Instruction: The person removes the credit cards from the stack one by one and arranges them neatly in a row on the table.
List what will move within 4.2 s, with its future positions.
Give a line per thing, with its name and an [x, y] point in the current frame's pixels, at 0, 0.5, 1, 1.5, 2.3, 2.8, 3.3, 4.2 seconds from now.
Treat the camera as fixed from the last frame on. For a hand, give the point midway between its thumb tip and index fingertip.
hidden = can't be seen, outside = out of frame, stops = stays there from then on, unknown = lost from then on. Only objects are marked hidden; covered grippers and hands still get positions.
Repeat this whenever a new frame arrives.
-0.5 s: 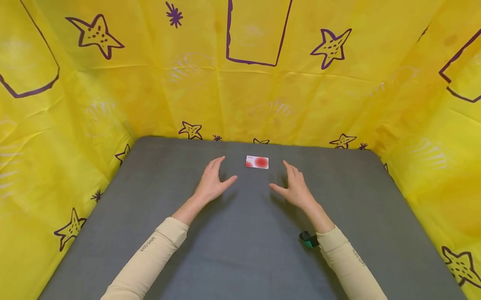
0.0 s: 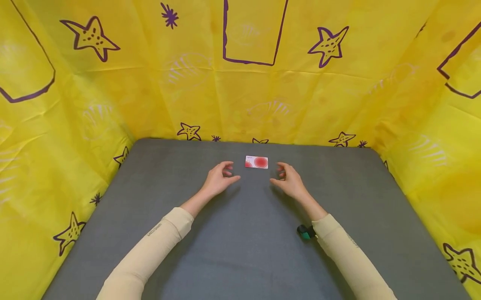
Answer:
left hand: [233, 170] [239, 168] [243, 164] [244, 163] stops
right hand: [272, 172] [266, 167] [264, 165] stops

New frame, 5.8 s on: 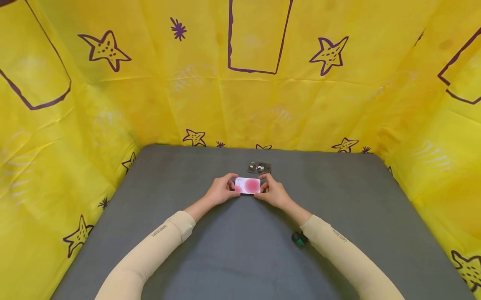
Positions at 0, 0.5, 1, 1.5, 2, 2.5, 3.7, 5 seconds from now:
white and red card: [247, 186] [237, 198] [220, 209] [204, 216] [191, 217] [182, 217] stops
left hand: [236, 186] [225, 200] [207, 211] [190, 219] [177, 219] [169, 219] [168, 218] [211, 203]
right hand: [254, 188] [245, 202] [228, 212] [213, 220] [199, 221] [190, 221] [190, 220] [216, 211]

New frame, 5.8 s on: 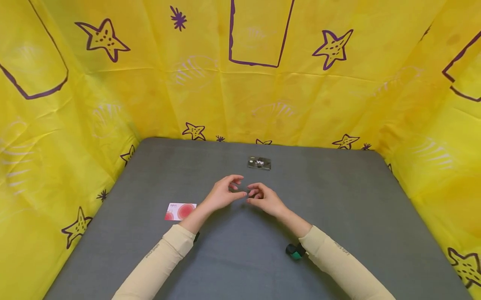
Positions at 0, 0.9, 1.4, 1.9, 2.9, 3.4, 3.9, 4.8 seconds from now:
left hand: [241, 186] [248, 174] [247, 167] [248, 162] stops
right hand: [244, 196] [266, 179] [266, 172] [267, 167] stops

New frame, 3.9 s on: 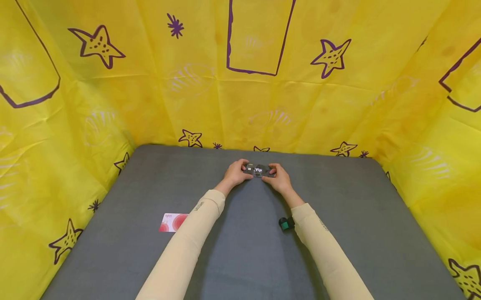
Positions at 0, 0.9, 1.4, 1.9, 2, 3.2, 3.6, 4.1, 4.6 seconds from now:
black VIP card: [258, 170] [258, 170] [257, 169] [257, 170] [257, 170] [251, 183] [247, 192] [239, 204] [231, 213]
left hand: [247, 170] [248, 170] [247, 170] [247, 170] [247, 170] [240, 184] [235, 192] [227, 205] [218, 215]
right hand: [264, 172] [264, 171] [263, 172] [263, 172] [263, 172] [258, 186] [255, 195] [248, 206] [240, 216]

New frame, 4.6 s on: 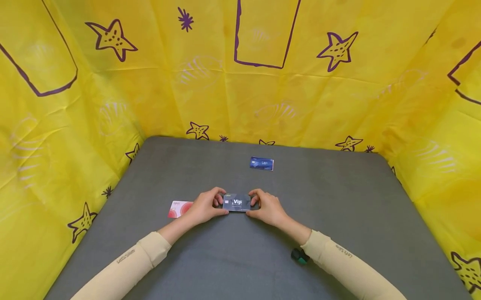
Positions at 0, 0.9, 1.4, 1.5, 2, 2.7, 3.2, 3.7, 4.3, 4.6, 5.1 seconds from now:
black VIP card: [237, 203] [223, 213] [217, 214] [216, 214] [213, 211] [212, 210] [212, 210] [217, 212] stops
left hand: [224, 204] [210, 214] [203, 216] [203, 215] [200, 212] [199, 212] [199, 213] [203, 212] [221, 206] [231, 204] [243, 197]
right hand: [245, 205] [233, 215] [226, 217] [225, 216] [221, 214] [220, 214] [221, 214] [225, 214] [235, 210] [240, 210] [252, 201]

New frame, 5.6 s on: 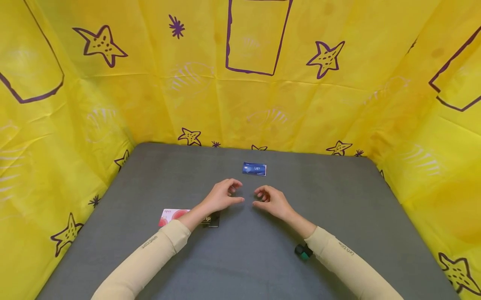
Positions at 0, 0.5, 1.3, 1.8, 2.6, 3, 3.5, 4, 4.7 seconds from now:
left hand: [240, 194] [241, 185] [242, 176] [242, 173] [243, 169] stops
right hand: [252, 200] [257, 190] [258, 179] [259, 176] [260, 171] stops

